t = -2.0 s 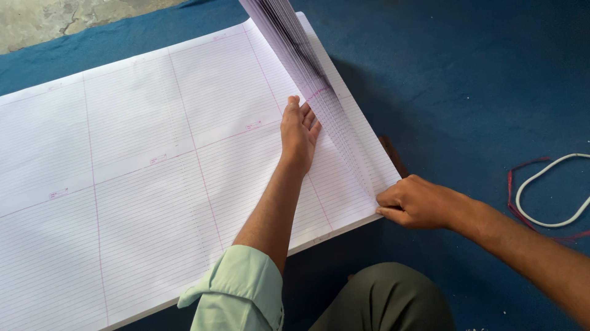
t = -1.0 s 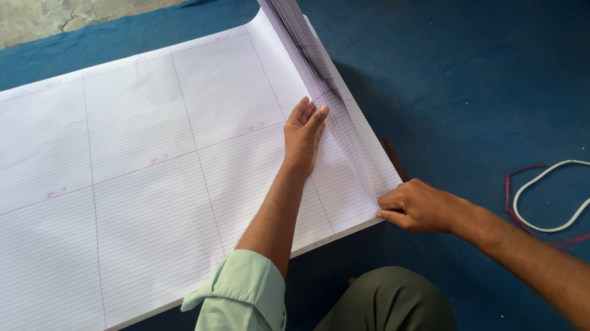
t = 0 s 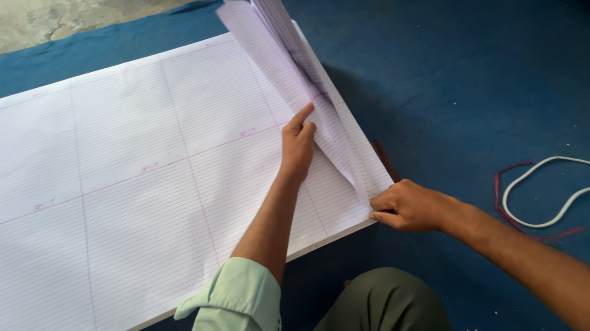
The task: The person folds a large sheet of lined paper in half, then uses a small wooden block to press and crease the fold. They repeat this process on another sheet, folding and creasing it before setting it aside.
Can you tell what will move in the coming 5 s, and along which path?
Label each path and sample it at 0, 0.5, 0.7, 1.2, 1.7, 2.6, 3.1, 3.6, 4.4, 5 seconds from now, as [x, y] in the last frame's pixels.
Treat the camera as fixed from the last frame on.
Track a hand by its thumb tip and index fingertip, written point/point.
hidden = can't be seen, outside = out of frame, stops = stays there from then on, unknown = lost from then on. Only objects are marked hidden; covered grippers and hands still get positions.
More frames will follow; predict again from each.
left hand: [312, 126]/[314, 109] [321, 113]/[319, 108] [321, 114]/[317, 109] [322, 115]/[315, 109] [321, 115]/[323, 123] [314, 117]/[319, 116] [315, 122]/[302, 114] [314, 111]/[324, 119] [317, 116]/[320, 125] [314, 122]/[318, 108]

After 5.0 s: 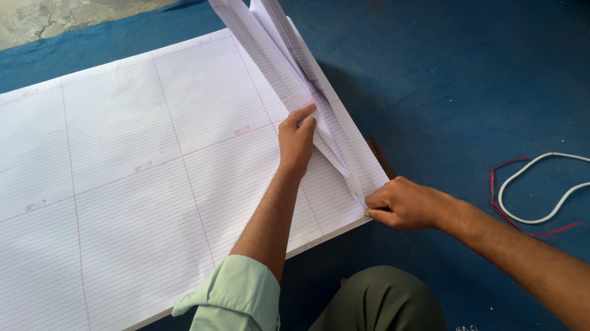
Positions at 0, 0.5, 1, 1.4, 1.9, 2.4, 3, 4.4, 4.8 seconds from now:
left hand: [312, 119]/[315, 105] [313, 110]/[317, 107] [311, 112]/[314, 107] [317, 129]/[299, 100] [317, 111]/[318, 108] [319, 114]/[320, 110] [318, 116]/[321, 124] [309, 111]/[297, 102] [305, 99]/[312, 119]
right hand: [368, 215]/[385, 223] [368, 216]/[385, 224] [367, 217]/[383, 223] [368, 216]/[384, 223] [368, 216]/[384, 223] [368, 216]/[384, 224] [371, 214]/[387, 221] [357, 126]/[360, 128] [351, 113]/[357, 116]

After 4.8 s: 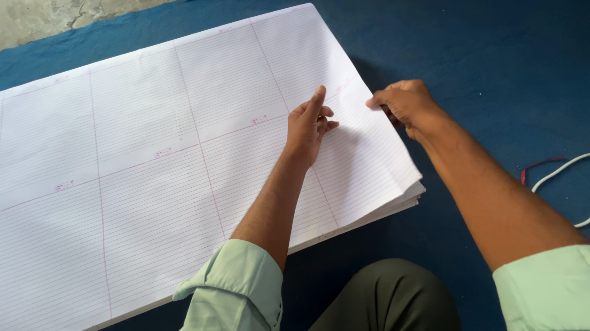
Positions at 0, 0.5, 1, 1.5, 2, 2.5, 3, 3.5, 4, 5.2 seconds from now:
bunch of large lined paper sheets: [189, 147] [159, 162] [134, 175] [123, 173] [100, 180] [72, 194] [59, 199] [56, 199] [51, 201] [56, 202]
left hand: [323, 88]/[330, 109] [286, 87]/[284, 104] [199, 139]/[201, 142] [124, 179]/[120, 183] [57, 206]/[52, 211] outside outside outside outside outside
right hand: [371, 103]/[377, 106] [281, 115]/[293, 122] [196, 155]/[212, 160] [183, 160]/[200, 122] [161, 177]/[181, 135] [132, 189]/[151, 146] [120, 195]/[138, 148] [120, 197]/[138, 149] [121, 163]/[142, 129] [135, 176]/[138, 145]

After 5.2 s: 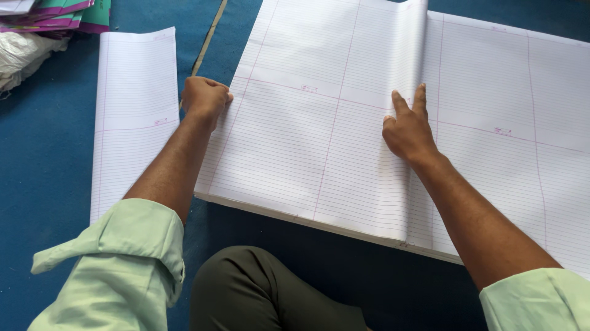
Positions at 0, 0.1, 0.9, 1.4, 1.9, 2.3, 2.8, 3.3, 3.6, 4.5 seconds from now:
bunch of large lined paper sheets: [318, 103] [318, 103] [317, 104] [321, 105] [324, 104] [335, 103] [373, 109] [410, 111] [414, 112] [375, 106]
left hand: [230, 95]/[229, 93] [230, 96]/[231, 95] [356, 129]/[366, 110] [362, 145]/[371, 110] [364, 143]/[376, 111] [376, 146]/[387, 115] [411, 154]/[419, 120] [443, 159]/[448, 124] [447, 158]/[451, 124] [413, 152]/[423, 117]
right hand: [388, 118]/[397, 94] [384, 117]/[391, 94] [377, 121]/[381, 103] [374, 119]/[379, 98] [412, 107]/[413, 97] [525, 133]/[528, 128] outside outside outside [583, 151]/[573, 140]

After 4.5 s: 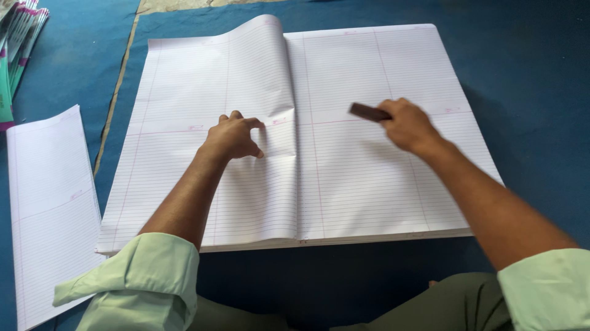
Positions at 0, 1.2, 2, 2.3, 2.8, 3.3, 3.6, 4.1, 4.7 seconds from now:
bunch of large lined paper sheets: [212, 132] [195, 123] [191, 111] [188, 109] [189, 105] [190, 110] [190, 117] [189, 124] [183, 134]
small dark wooden block: [380, 115] [283, 107] [271, 54] [267, 40] [267, 29] [266, 39] [266, 64] [271, 102] [274, 161]
left hand: [260, 159]/[263, 128] [243, 149]/[243, 113] [233, 138]/[233, 104] [231, 136]/[230, 103] [217, 125]/[227, 101] [219, 131]/[230, 104] [231, 142]/[232, 108] [237, 153]/[225, 118] [239, 160]/[214, 133]
right hand: [381, 120]/[376, 112] [284, 110]/[271, 95] [268, 56]/[265, 40] [265, 40]/[263, 27] [263, 30]/[265, 16] [261, 40]/[260, 23] [262, 67]/[258, 52] [268, 108]/[261, 92] [271, 166]/[255, 153]

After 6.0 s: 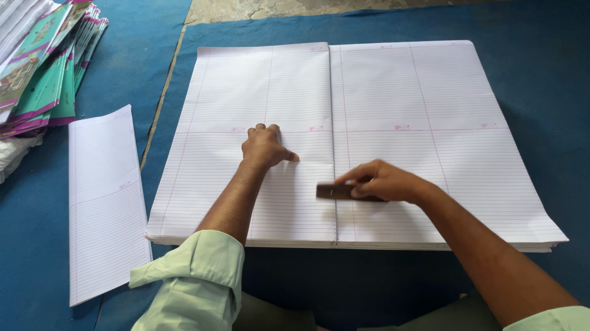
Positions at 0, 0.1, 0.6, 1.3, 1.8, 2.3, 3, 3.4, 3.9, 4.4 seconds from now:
bunch of large lined paper sheets: [253, 134] [253, 134] [252, 133] [249, 136] [247, 136] [268, 135] [239, 139] [225, 141] [225, 138] [238, 135]
small dark wooden block: [350, 192] [363, 176] [412, 149] stops
left hand: [300, 161]/[278, 135] [300, 161]/[278, 135] [300, 161]/[276, 134] [235, 135]/[243, 127] [202, 144]/[195, 137] [200, 145]/[197, 146] [197, 145]/[191, 142] [180, 144]/[182, 141] [188, 146]/[187, 145] [201, 145]/[198, 140]
right hand: [353, 196]/[337, 184] [365, 177]/[351, 162] [413, 147]/[415, 139] [327, 130]/[336, 127] [314, 125]/[318, 133] [340, 123]/[345, 131] [281, 132]/[293, 111] [264, 139]/[266, 117] [247, 140]/[255, 114] [256, 138]/[265, 111]

